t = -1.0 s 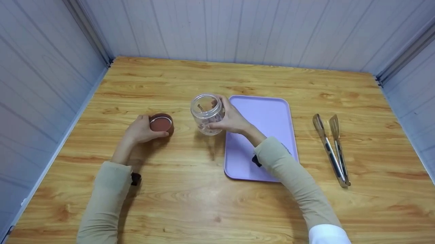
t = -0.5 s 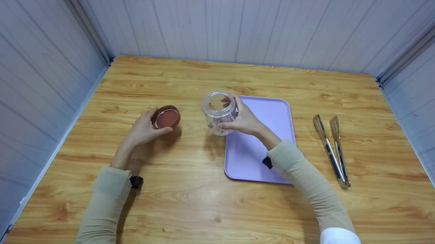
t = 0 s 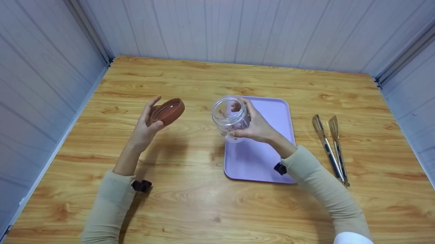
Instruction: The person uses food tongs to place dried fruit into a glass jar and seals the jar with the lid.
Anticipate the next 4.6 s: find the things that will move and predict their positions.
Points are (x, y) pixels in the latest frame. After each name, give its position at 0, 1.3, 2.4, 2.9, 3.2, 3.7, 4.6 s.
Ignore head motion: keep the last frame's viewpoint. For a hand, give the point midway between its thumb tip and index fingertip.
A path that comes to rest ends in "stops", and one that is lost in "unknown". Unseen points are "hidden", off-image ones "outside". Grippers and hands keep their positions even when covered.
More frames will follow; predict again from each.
clear glass jar: (231, 119) (246, 139) (248, 145) stops
brown jar lid: (168, 112) (211, 127) (231, 142) (233, 145) stops
left hand: (160, 107) (210, 125) (234, 140) (236, 145) (236, 139) (235, 145) (234, 142)
right hand: (230, 115) (242, 140) (241, 145) (242, 146) stops

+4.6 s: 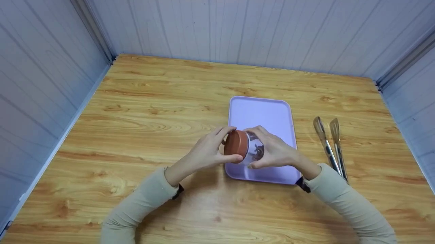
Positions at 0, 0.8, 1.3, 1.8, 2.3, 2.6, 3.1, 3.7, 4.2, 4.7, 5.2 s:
clear glass jar: (252, 147) (253, 148) (253, 148) (253, 148) (252, 147) (252, 148) (252, 149) (251, 146) (247, 147) (236, 153) (211, 140)
brown jar lid: (237, 146) (238, 147) (238, 147) (237, 148) (237, 146) (237, 147) (237, 148) (237, 143) (235, 142) (227, 140) (205, 126)
left hand: (237, 142) (237, 137) (238, 144) (238, 146) (237, 142) (237, 144) (237, 147) (240, 142) (241, 142) (234, 140) (211, 127)
right hand: (244, 148) (244, 149) (245, 149) (244, 149) (243, 148) (244, 149) (243, 150) (243, 146) (238, 146) (247, 139) (280, 131)

